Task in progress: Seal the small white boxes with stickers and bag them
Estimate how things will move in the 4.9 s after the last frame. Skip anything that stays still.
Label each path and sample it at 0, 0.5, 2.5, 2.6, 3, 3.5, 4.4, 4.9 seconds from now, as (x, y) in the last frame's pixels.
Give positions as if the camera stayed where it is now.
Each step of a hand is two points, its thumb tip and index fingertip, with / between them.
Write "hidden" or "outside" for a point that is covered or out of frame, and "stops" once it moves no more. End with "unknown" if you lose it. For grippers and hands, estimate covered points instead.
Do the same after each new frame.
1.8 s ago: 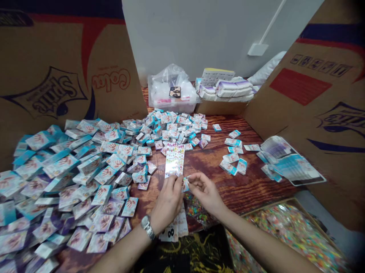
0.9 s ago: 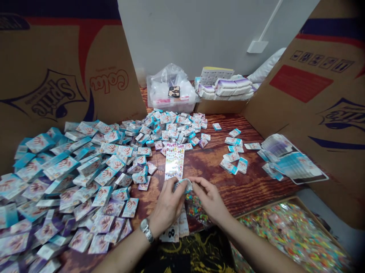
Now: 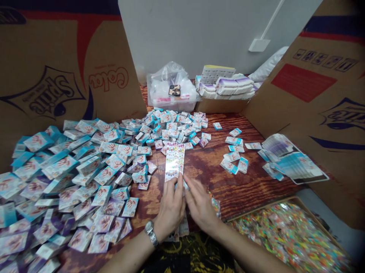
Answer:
small white and blue box: (185, 184) (133, 163) hidden hidden hidden hidden hidden hidden
colorful sticker sheet: (174, 171) (174, 171) (166, 180) (168, 182) (175, 186) (181, 191) (200, 189) hidden
left hand: (183, 194)/(183, 174) (148, 174)/(143, 157) (192, 199)/(196, 189) (194, 202)/(198, 191) (178, 179)/(190, 183) (177, 182)/(182, 180) (195, 186)/(198, 185) (206, 193)/(206, 191)
right hand: (189, 191)/(186, 175) (174, 188)/(171, 169) unknown

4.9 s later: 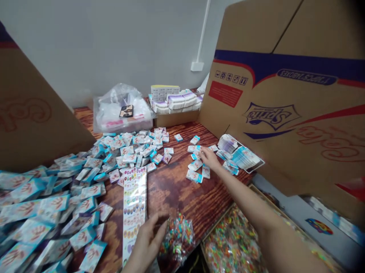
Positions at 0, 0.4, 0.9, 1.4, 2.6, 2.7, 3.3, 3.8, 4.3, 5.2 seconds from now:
colorful sticker sheet: hidden hidden hidden hidden hidden hidden hidden hidden (179, 204) (182, 196)
small white and blue box: (195, 140) (195, 139) (179, 164) (155, 174) stops
small white and blue box: (194, 149) (194, 149) (176, 180) (154, 194) stops
small white and blue box: (194, 177) (194, 177) (186, 204) (187, 207) (179, 195) (179, 194) hidden hidden hidden hidden
small white and blue box: (206, 171) (206, 171) (206, 171) (206, 171) (203, 186) (203, 187) hidden hidden hidden hidden
small white and blue box: (195, 165) (195, 165) (183, 192) (181, 192) hidden hidden hidden hidden hidden hidden
small white and blue box: (213, 149) (213, 149) (213, 149) (213, 149) (173, 162) (174, 163) hidden hidden hidden hidden
small white and blue box: (230, 168) (230, 168) (230, 168) (223, 171) (194, 183) (194, 184) hidden hidden hidden hidden
right hand: (199, 152)/(197, 154) (195, 140)/(194, 140) (180, 170)/(180, 170) (209, 157)/(208, 157) (182, 164)/(180, 164) (178, 164)/(176, 164) (162, 157)/(162, 157) (169, 197)/(169, 199) (174, 205)/(175, 206) (181, 200)/(181, 198)

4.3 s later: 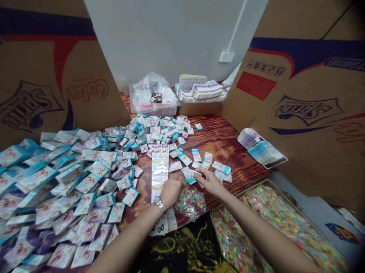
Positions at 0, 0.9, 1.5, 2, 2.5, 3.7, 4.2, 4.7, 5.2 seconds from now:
colorful sticker sheet: (197, 174) (200, 169) (173, 177) (159, 182) hidden hidden hidden hidden hidden
small white and blue box: (189, 176) (191, 178) (162, 185) (150, 194) (148, 191) (148, 183) (144, 186) (146, 188) (115, 173)
left hand: (180, 183)/(185, 180) (188, 177)/(195, 174) (160, 175)/(169, 181) (149, 180)/(158, 187) (152, 193)/(151, 180) (148, 195)/(150, 182) (147, 195)/(142, 176) (148, 192)/(141, 174) (129, 181)/(126, 168)
right hand: (193, 174)/(193, 176) (199, 172)/(199, 172) (181, 176)/(174, 176) (167, 186)/(157, 190) (158, 180)/(157, 176) (154, 184)/(152, 171) (150, 182)/(150, 182) (153, 190)/(144, 182) (160, 183)/(156, 167)

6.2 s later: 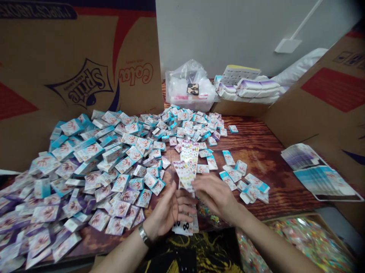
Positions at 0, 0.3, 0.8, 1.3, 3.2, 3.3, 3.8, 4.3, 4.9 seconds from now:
colorful sticker sheet: (186, 175) (181, 199) (183, 191) (193, 194) (198, 184) (197, 185) (194, 190) hidden hidden
left hand: (177, 182)/(193, 194) (180, 181)/(186, 183) (190, 198)/(192, 188) (190, 196)/(194, 196) unknown
right hand: (198, 193)/(192, 191) (199, 212)/(193, 211) (195, 205)/(183, 200) (192, 195)/(188, 187) (203, 190)/(193, 188) (202, 193)/(192, 191) (201, 198)/(190, 197) (197, 183)/(196, 178) (194, 189)/(189, 184)

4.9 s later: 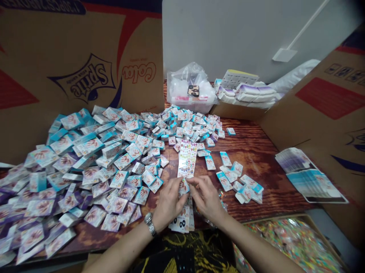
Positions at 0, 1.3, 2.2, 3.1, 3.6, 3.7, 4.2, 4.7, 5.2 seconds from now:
small white and blue box: (184, 187) (185, 186) (140, 159) hidden hidden hidden hidden hidden hidden
colorful sticker sheet: (186, 166) (186, 166) (186, 166) (186, 183) (198, 187) (195, 186) (197, 171) (182, 198) (188, 189)
left hand: (184, 193)/(185, 179) (183, 193)/(184, 175) (151, 168)/(151, 155) (179, 181)/(181, 169) (182, 181)/(187, 192) (181, 180)/(183, 189) (176, 181)/(177, 178) (178, 170)/(184, 169) (187, 190)/(190, 187)
right hand: (192, 186)/(188, 182) (190, 183)/(187, 181) (187, 179)/(184, 164) (185, 179)/(186, 175) (205, 176)/(200, 171) (205, 178)/(198, 171) (220, 157)/(217, 154) (194, 221)/(184, 221) (196, 181)/(190, 176)

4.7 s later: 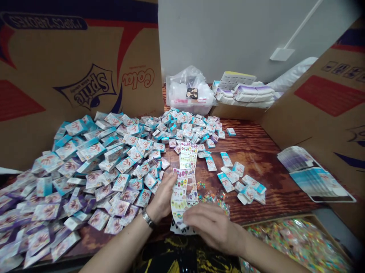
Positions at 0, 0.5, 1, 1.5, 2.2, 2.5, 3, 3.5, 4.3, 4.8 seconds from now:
colorful sticker sheet: (180, 198) (186, 189) (185, 189) (222, 172) (205, 183) (215, 180) (232, 185) (219, 175) (196, 182) hidden
small white and blue box: (225, 182) (225, 182) (225, 182) (225, 182) (225, 182) (224, 179) (221, 174) (201, 180) (185, 186) (187, 188)
left hand: (178, 172)/(184, 170) (187, 191)/(190, 188) (184, 184)/(188, 187) (198, 220)/(204, 202) (193, 212)/(198, 203) (205, 191)/(211, 179) (223, 176)/(221, 172) (190, 170)/(195, 172) (182, 178)/(184, 178) (188, 195)/(188, 179)
right hand: (194, 222)/(183, 222) (195, 182)/(189, 177) (188, 194)/(183, 189) (221, 172)/(217, 170) (205, 185)/(206, 185) (214, 182)/(214, 181) (230, 187)/(229, 188) (225, 179)/(220, 173) (201, 188)/(193, 187) (198, 182)/(194, 179)

